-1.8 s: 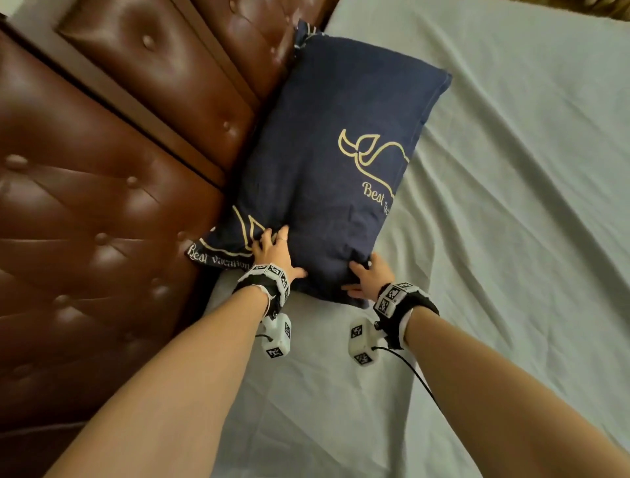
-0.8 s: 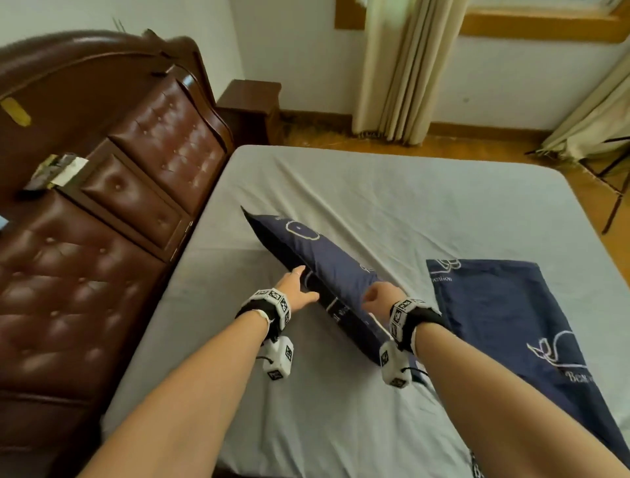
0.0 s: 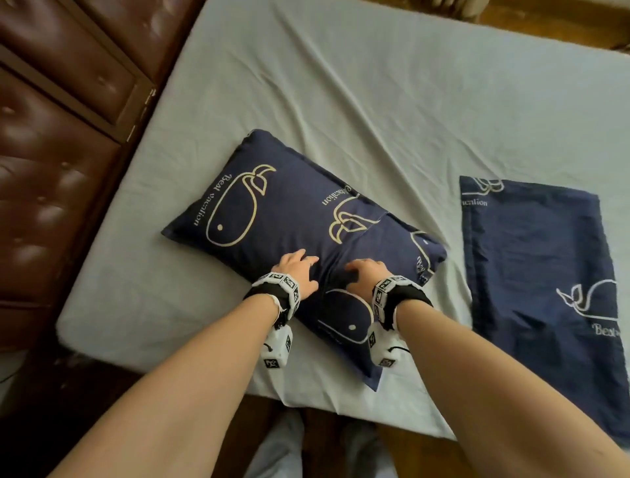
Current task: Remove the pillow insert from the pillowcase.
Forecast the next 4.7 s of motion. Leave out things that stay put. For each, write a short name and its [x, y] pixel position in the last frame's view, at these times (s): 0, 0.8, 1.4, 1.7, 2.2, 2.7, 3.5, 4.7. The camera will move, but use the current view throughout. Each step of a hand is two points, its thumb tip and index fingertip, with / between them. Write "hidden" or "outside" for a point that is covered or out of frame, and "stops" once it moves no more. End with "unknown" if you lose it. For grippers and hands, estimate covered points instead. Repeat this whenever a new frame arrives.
navy whale-print pillowcase: [300, 235] [321, 235] [333, 248] [337, 248] [335, 238] [329, 247] [331, 238] [314, 257]
white pillow insert: hidden [361, 287] [372, 288] [370, 298] [365, 292] [362, 285] [364, 301] [313, 312]
left hand: [315, 281]/[314, 255] [344, 291]/[313, 261] [365, 309]/[372, 289] [364, 297]/[365, 294] [342, 271]/[347, 258] [354, 319]/[362, 302] [352, 264]/[352, 259] [326, 314]/[327, 313]
right hand: [347, 286]/[346, 266] [389, 325]/[392, 317] [396, 333]/[378, 321] [387, 342]/[376, 333] [379, 350]/[371, 329] [389, 357]/[370, 330] [378, 372]/[368, 340] [381, 314]/[386, 313]

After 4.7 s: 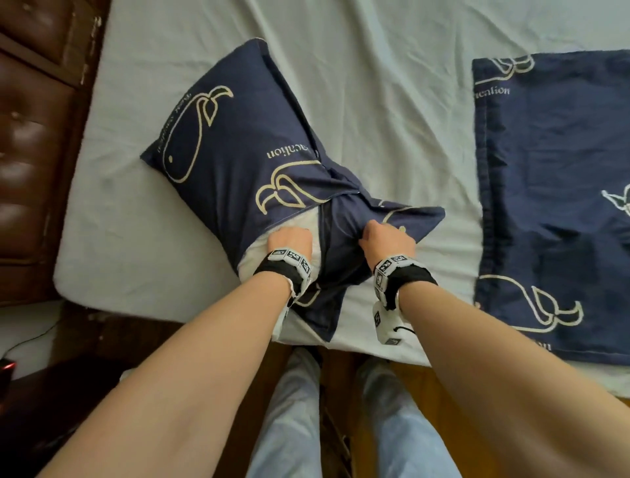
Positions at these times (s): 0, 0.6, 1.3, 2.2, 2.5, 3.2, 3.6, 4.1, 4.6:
navy whale-print pillowcase: [276, 177] [245, 182] [246, 184] [269, 153] [278, 156] [273, 166] [297, 190] [296, 185] [299, 157]
white pillow insert: [285, 241] [260, 255] [254, 257] [403, 232] [400, 233] [374, 222] [410, 261] [406, 262] [413, 239]
left hand: [296, 241]/[301, 241] [295, 263]/[288, 230] [275, 240]/[280, 240] [377, 190]/[374, 191] [318, 243]/[298, 217] [255, 229]/[252, 209] [348, 234]/[329, 198] [372, 194]/[378, 185] [339, 181]/[334, 162]
right hand: [364, 237]/[371, 235] [346, 241]/[361, 237] [348, 259]/[349, 262] [392, 230]/[398, 255] [346, 257]/[402, 248] [413, 278]/[406, 264] [432, 280]/[453, 265] [406, 235]/[418, 227] [461, 238]/[474, 230]

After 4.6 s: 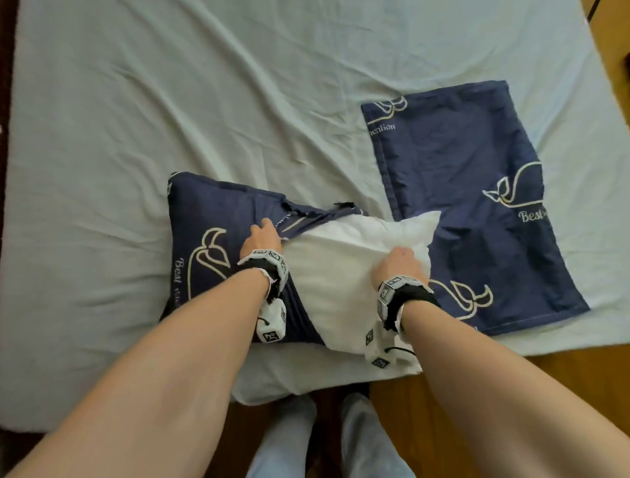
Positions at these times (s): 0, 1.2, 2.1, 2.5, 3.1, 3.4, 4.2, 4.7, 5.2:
navy whale-print pillowcase: [231, 232] [194, 162] [279, 241] [268, 241] [240, 239] [240, 221] [215, 178] [246, 222] [249, 216]
white pillow insert: [349, 276] [373, 149] [416, 219] [388, 229] [375, 222] [374, 226] [354, 141] [372, 205] [368, 209]
left hand: [273, 244]/[264, 227] [236, 216]/[217, 201] [378, 236]/[339, 243] [284, 275]/[276, 270] [290, 218]/[276, 191] [313, 190]/[303, 170] [162, 133]/[156, 123] [230, 244]/[217, 238] [281, 228]/[262, 226]
right hand: [386, 267]/[395, 256] [350, 197]/[339, 194] [376, 279]/[356, 262] [379, 281]/[375, 232] [346, 235]/[342, 200] [350, 205]/[336, 175] [360, 132]/[349, 130] [348, 242]/[351, 236] [324, 244]/[343, 230]

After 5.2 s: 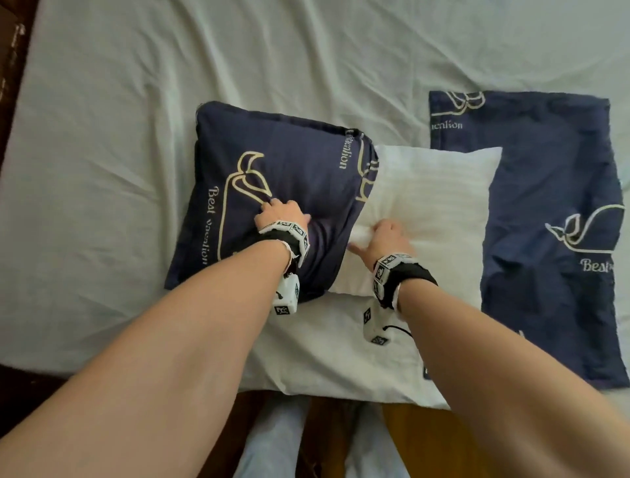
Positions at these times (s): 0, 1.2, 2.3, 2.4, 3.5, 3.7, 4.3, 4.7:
navy whale-print pillowcase: [276, 192] [247, 214] [234, 286] [240, 275] [55, 166] [84, 248] [121, 276] [45, 291]
white pillow insert: [413, 217] [393, 215] [384, 232] [382, 229] [327, 165] [355, 178] [369, 187] [375, 176]
left hand: [309, 214]/[287, 207] [199, 263]/[197, 269] [251, 232]/[240, 205] [265, 212]/[258, 192] [4, 206]/[10, 203] [117, 310]/[110, 315] [68, 286]/[71, 240] outside
right hand: [352, 244]/[377, 232] [356, 272]/[356, 275] [311, 244]/[314, 205] [308, 229]/[314, 192] [328, 212]/[332, 202] [246, 254]/[268, 229] [201, 249]/[208, 230] [233, 210]/[246, 186]

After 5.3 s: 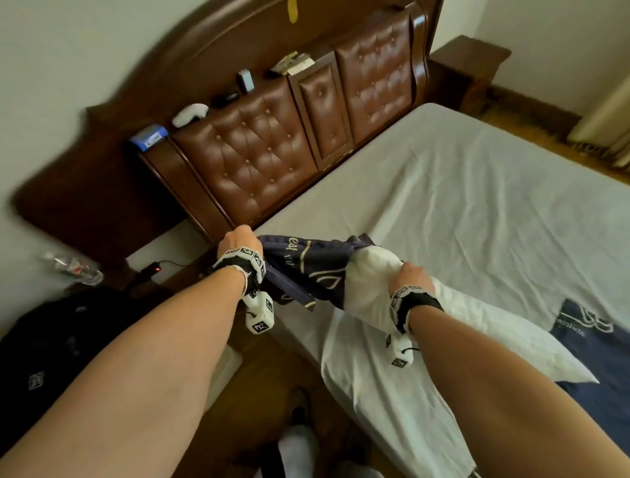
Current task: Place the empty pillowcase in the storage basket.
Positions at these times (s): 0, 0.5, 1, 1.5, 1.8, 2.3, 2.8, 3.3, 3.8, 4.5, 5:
navy whale-print pillowcase: [307, 266] [285, 248] [258, 265] [153, 329] [132, 359] [136, 361] [167, 346] [180, 343] [201, 359] [201, 366] [192, 363]
white pillow insert: [448, 310] [386, 306] [328, 354] stops
left hand: [248, 238]/[247, 239] [254, 218]/[248, 217] [215, 228]/[219, 229] [74, 320]/[80, 319] [91, 376]/[95, 368] [109, 374]/[110, 366] [133, 330]/[142, 327] [172, 352]/[178, 347] [195, 367]/[188, 357] [194, 372]/[188, 368] [185, 376]/[182, 370]
right hand: [406, 278]/[404, 272] [345, 272]/[361, 255] [270, 266]/[282, 235] [150, 285]/[153, 286] [107, 326]/[105, 330] [134, 339]/[143, 337] [180, 302]/[183, 306] [217, 326]/[221, 328] [212, 356]/[219, 341] [190, 360]/[191, 357] [213, 354]/[212, 352]

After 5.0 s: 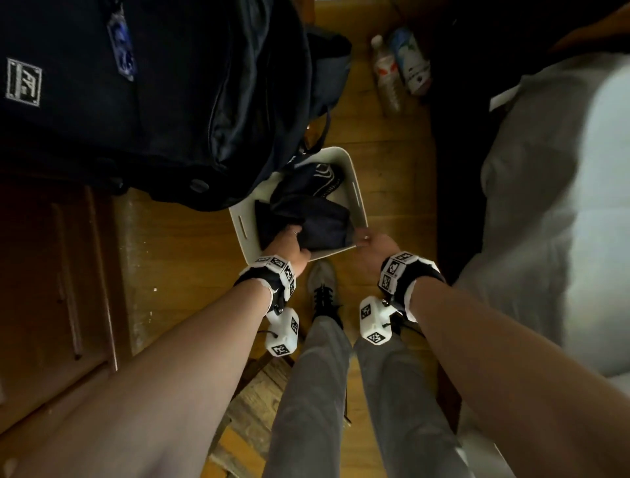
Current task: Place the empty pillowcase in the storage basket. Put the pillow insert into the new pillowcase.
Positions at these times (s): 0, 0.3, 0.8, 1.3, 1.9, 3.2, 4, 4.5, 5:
navy whale-print pillowcase: [307, 212] [309, 190] stops
white pillow insert: [592, 469] [592, 469] [592, 469] [603, 461] outside outside stops
left hand: [303, 250]/[298, 228] [392, 265]/[388, 241] outside outside outside outside outside outside outside
right hand: [360, 246]/[353, 234] [465, 265]/[459, 246] outside outside outside outside outside outside outside

